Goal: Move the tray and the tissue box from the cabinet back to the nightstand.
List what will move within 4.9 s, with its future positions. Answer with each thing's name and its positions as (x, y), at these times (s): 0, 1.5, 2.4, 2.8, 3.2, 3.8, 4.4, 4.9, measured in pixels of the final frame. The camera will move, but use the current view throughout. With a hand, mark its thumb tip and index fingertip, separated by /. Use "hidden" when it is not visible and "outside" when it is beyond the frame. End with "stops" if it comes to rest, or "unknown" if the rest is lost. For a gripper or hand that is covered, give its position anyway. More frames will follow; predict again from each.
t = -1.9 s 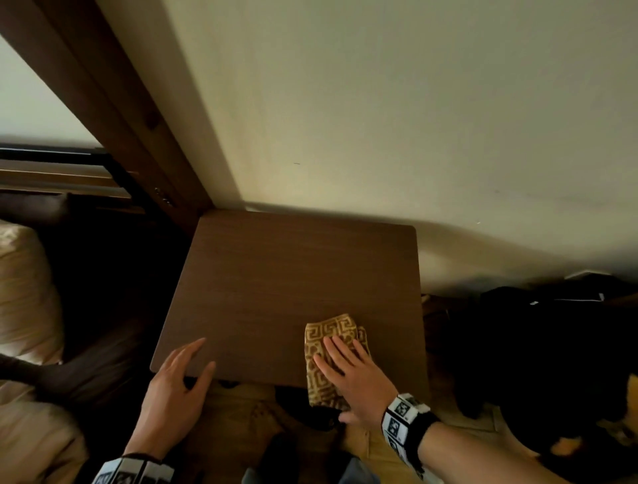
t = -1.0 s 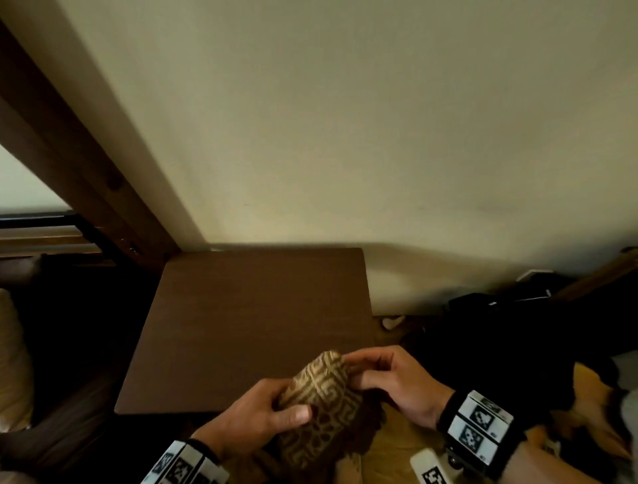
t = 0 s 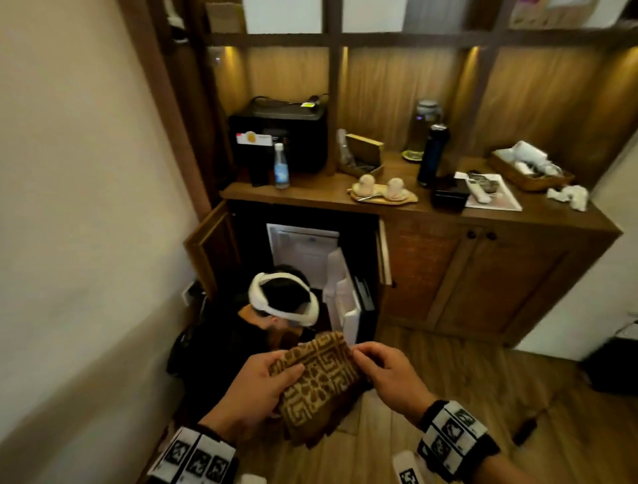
brown patterned rag: (318, 385) (322, 191) stops
dark wooden tissue box: (450, 193) (450, 193) (450, 191) (455, 186) (456, 186) (467, 183) stops
left hand: (302, 366)/(311, 362) (322, 185)/(322, 184) (447, 187)/(443, 194) (452, 181)/(442, 191) (449, 184)/(446, 189) (372, 205)/(373, 214) (378, 205)/(377, 208) (380, 201)/(379, 199)
right hand: (354, 352)/(346, 355) (477, 204)/(473, 203) (461, 189)/(456, 211) (463, 175)/(462, 188) (463, 174)/(456, 190) (480, 175)/(473, 186) (482, 172)/(476, 180) (482, 172)/(476, 181)

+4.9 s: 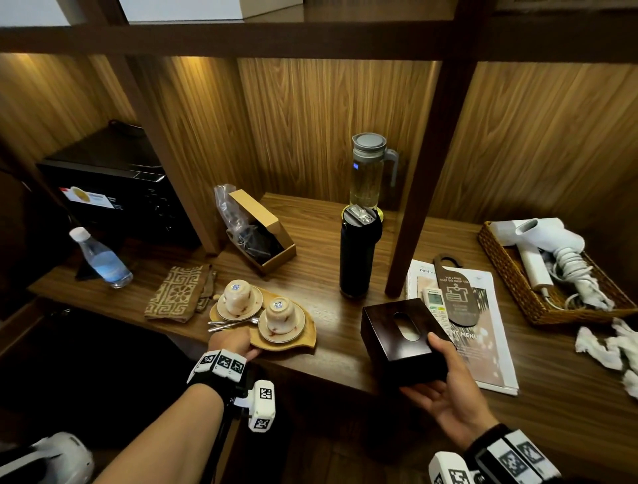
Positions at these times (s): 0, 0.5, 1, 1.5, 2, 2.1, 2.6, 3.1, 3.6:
leaf-shaped wooden tray with teacups: (260, 320) (261, 318) (262, 319) (252, 297) (214, 289) (190, 305) outside hidden hidden
dark wooden tissue box: (404, 340) (399, 339) (391, 341) (385, 333) (379, 290) (371, 285) (222, 355) outside hidden
left hand: (254, 339)/(252, 335) (252, 332)/(249, 330) (249, 333)/(248, 330) (243, 314)/(245, 308) (208, 309)/(207, 301) (181, 330)/(177, 320) outside unknown
right hand: (427, 340)/(420, 342) (421, 338)/(415, 340) (410, 342)/(403, 346) (402, 336)/(399, 340) (399, 288)/(390, 293) (391, 279)/(387, 286) (248, 337)/(248, 341) outside unknown

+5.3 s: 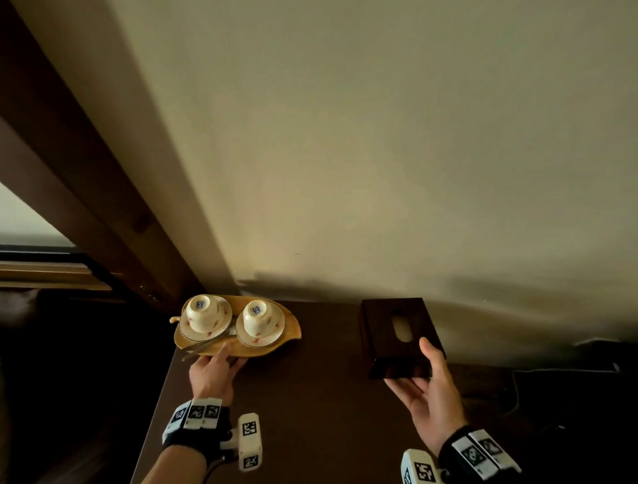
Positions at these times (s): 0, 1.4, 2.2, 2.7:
dark wooden tissue box: (400, 336) (369, 320) (367, 325) (367, 327)
left hand: (229, 345)/(228, 342) (231, 344)/(229, 357) (238, 354)/(238, 370) (243, 380)/(244, 398)
right hand: (419, 343)/(416, 352) (378, 322)/(376, 338) (378, 331)/(380, 349) (378, 335)/(378, 354)

